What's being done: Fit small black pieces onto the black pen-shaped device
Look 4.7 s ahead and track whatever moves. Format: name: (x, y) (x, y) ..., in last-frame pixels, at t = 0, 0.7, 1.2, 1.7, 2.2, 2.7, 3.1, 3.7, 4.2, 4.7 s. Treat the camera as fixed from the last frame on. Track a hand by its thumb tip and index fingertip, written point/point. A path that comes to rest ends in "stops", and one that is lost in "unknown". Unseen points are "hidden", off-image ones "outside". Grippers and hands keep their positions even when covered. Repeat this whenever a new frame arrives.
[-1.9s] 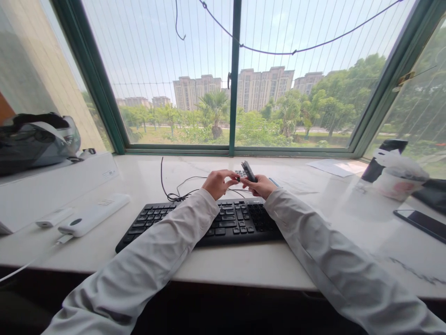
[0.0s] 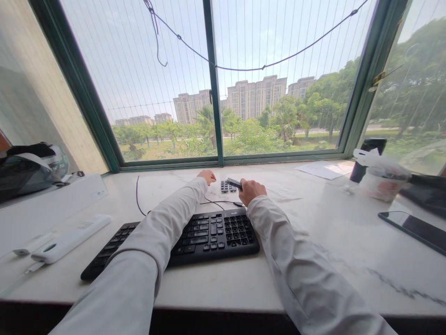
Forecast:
black pen-shaped tool: (235, 183) (235, 186) (233, 182) (240, 170) (233, 176) (231, 180) (226, 181) (222, 186) (207, 188) (208, 187)
left hand: (216, 183)/(215, 181) (218, 184)/(217, 182) (216, 180)/(216, 179) (217, 183)/(214, 186) (220, 202)/(217, 200) (222, 204)/(216, 203) (209, 208)/(204, 206) (208, 208)/(204, 206) (205, 204)/(201, 202) (204, 203)/(201, 202)
right hand: (239, 188)/(242, 188) (239, 190)/(242, 190) (237, 186)/(239, 183) (229, 173)/(232, 178) (230, 168)/(227, 181) (225, 171)/(225, 181) (216, 179)/(222, 187) (211, 186)/(216, 190) (197, 193)/(205, 198) (197, 194)/(206, 197)

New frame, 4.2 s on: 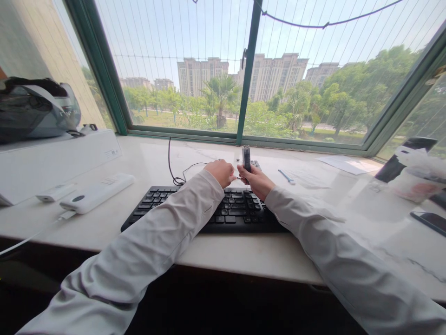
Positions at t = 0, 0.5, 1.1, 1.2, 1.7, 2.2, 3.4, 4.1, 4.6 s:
black pen-shaped tool: (247, 162) (248, 161) (244, 163) (245, 162) (249, 161) (250, 162) (261, 160) (259, 159) (255, 161)
left hand: (237, 178)/(230, 177) (236, 177)/(230, 176) (235, 178)/(229, 177) (236, 178)/(230, 177) (239, 186)/(237, 184) (246, 195)/(243, 191) (248, 168)/(246, 167) (247, 171)/(247, 165) (249, 174)/(246, 169)
right hand: (237, 165)/(239, 172) (238, 166)/(242, 171) (236, 167)/(239, 176) (236, 165)/(240, 176) (238, 163)/(241, 172) (241, 164)/(243, 173) (250, 167)/(249, 171) (249, 168)/(245, 172) (245, 171)/(245, 174)

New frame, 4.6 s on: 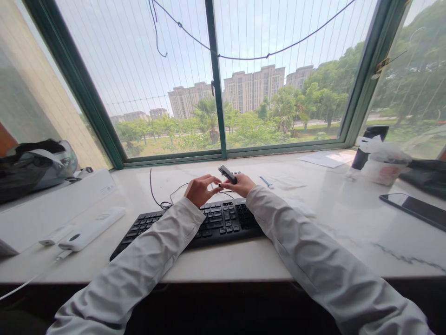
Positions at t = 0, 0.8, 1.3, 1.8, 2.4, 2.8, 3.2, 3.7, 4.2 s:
black pen-shaped tool: (229, 175) (245, 175) (246, 177) (245, 175) (244, 174) (246, 163) (238, 167) (243, 164) (236, 176)
small black keycap: (220, 185) (213, 171) hidden hidden (218, 175) stops
left hand: (223, 188)/(221, 184) (216, 173)/(213, 173) (219, 176)/(217, 175) (218, 176)/(217, 175) (218, 173)/(216, 172) (222, 176)/(218, 178) (233, 191)/(228, 186) (230, 192)/(222, 193) (220, 192)/(213, 194)
right hand: (220, 186)/(223, 188) (250, 181)/(252, 179) (252, 182)/(253, 181) unknown

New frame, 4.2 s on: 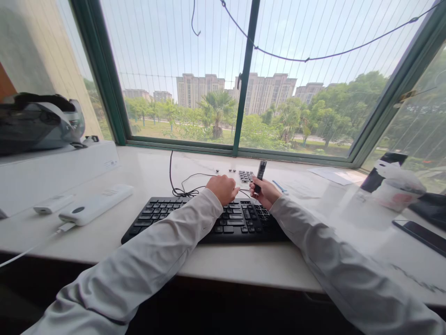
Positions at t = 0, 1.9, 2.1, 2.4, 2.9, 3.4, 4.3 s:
black pen-shaped tool: (260, 175) (255, 174) (256, 174) (256, 175) (252, 175) (250, 177) (263, 173)
left hand: (241, 189)/(231, 190) (242, 190)/(233, 191) (241, 192)/(232, 192) (241, 192)/(233, 192) (241, 191)/(233, 192) (240, 191)/(233, 192) (244, 201)/(245, 201)
right hand: (250, 177)/(252, 180) (242, 178)/(248, 184) (244, 179)/(250, 185) (244, 177)/(251, 186) (242, 179)/(244, 186) (240, 179)/(246, 191) (252, 173)/(253, 184)

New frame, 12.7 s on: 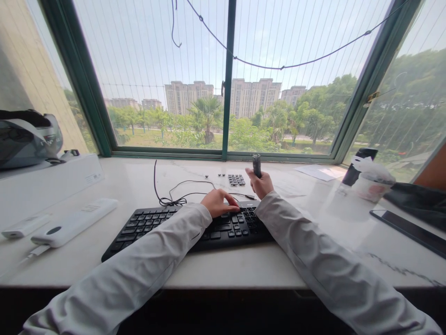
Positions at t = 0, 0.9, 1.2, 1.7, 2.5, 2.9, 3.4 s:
black pen-shaped tool: (257, 167) (240, 184) (239, 183) (242, 177) (250, 177) stops
small black keycap: hidden (231, 191) (229, 191) (228, 188) (225, 175) hidden hidden
left hand: (240, 209)/(238, 207) (233, 192)/(228, 192) (234, 193)/(229, 189) (229, 192)/(227, 188) (226, 176)/(225, 175) stops
right hand: (246, 168)/(250, 181) (234, 192)/(235, 193) (232, 192)/(234, 196) (237, 181)/(237, 186) (254, 182)/(254, 182) stops

